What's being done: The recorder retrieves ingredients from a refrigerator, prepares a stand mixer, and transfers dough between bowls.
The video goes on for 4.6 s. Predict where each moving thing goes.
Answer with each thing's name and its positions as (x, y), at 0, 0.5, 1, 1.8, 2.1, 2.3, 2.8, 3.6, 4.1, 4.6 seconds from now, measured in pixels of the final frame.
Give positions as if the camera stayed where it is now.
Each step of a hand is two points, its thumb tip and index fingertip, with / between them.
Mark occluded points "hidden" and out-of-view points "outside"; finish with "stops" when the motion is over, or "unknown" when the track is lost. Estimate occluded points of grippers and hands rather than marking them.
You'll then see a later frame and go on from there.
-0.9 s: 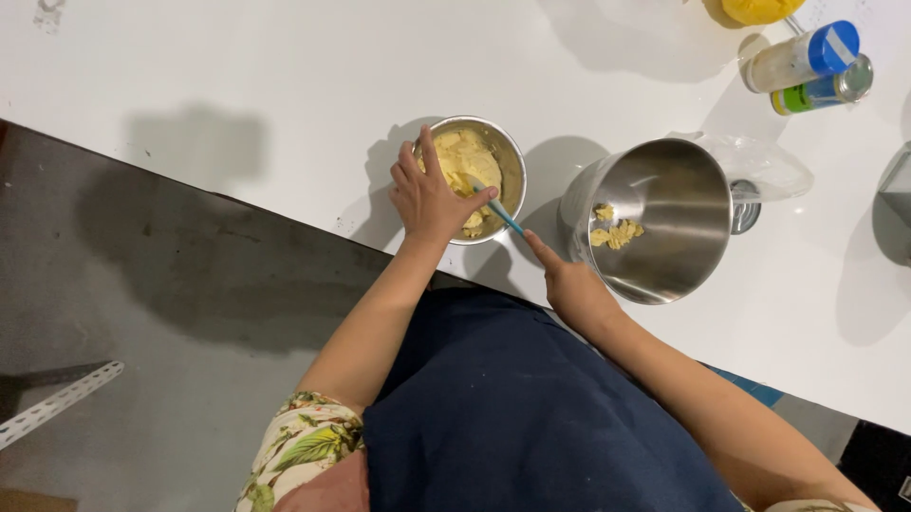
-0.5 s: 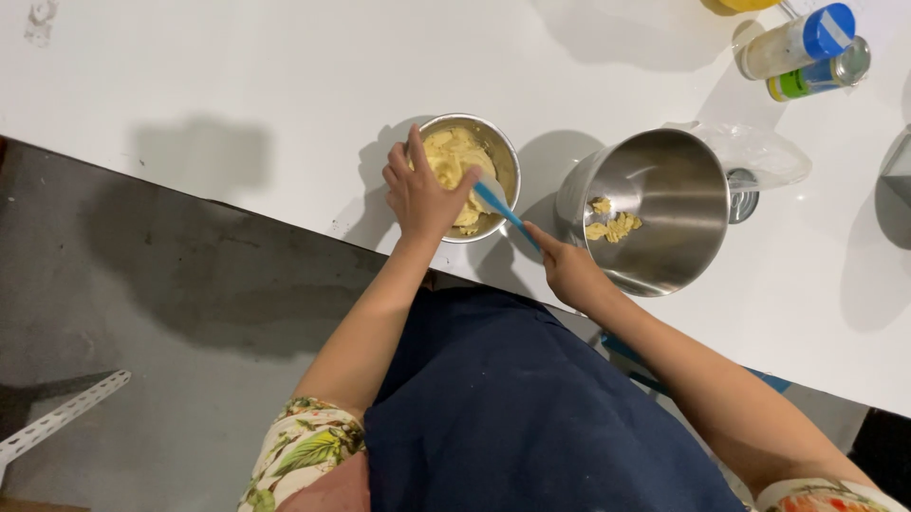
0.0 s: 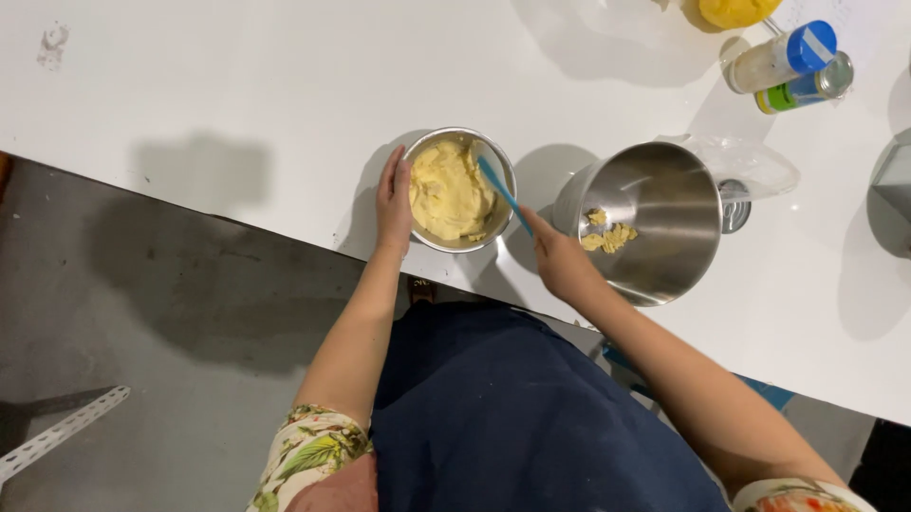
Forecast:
small steel bowl of yellow dough: (455, 191) (460, 188) (465, 190) (468, 189) (467, 188) (466, 187) (467, 186) (571, 129) (647, 151) (710, 167)
blue-handled spatula: (503, 192) (492, 200) (488, 205) (469, 207) (464, 211) (466, 220) (507, 235) (683, 264) (773, 257) (727, 198)
left hand: (403, 161)/(403, 146) (411, 177)/(406, 165) (417, 182)/(411, 167) (421, 186)/(415, 171) (420, 184)/(414, 169) (412, 181)/(411, 166) (435, 217)/(436, 189) (525, 191)/(531, 158) (604, 205)/(594, 157) (652, 217)/(639, 133)
right hand: (536, 240)/(524, 205) (517, 243)/(508, 211) (506, 243)/(500, 208) (489, 252)/(483, 219) (490, 253)/(480, 218) (497, 257)/(483, 223) (539, 273)/(528, 242) (712, 332)/(709, 298) (809, 333)/(808, 301) (761, 257)/(771, 214)

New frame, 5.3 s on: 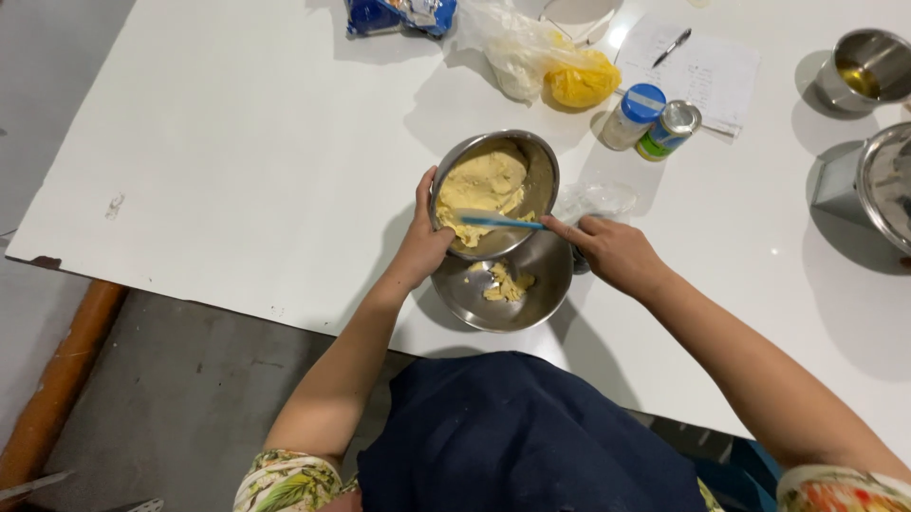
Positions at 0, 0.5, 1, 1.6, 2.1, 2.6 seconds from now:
small steel bowl of yellow dough: (494, 195) (471, 194) (476, 202) (477, 209) (474, 208) (352, 215)
blue-handled spatula: (503, 222) (549, 223) (544, 258) (586, 323) (619, 316) (606, 279)
left hand: (450, 232)/(434, 165) (432, 228)/(412, 166) (437, 233)/(417, 176) (437, 243)/(423, 186) (439, 239)/(420, 188) (351, 267)/(348, 238)
right hand: (590, 248)/(545, 214) (615, 250)/(589, 228) (593, 291)/(579, 270) (654, 363)/(625, 333) (699, 371)/(671, 343) (644, 334)/(636, 331)

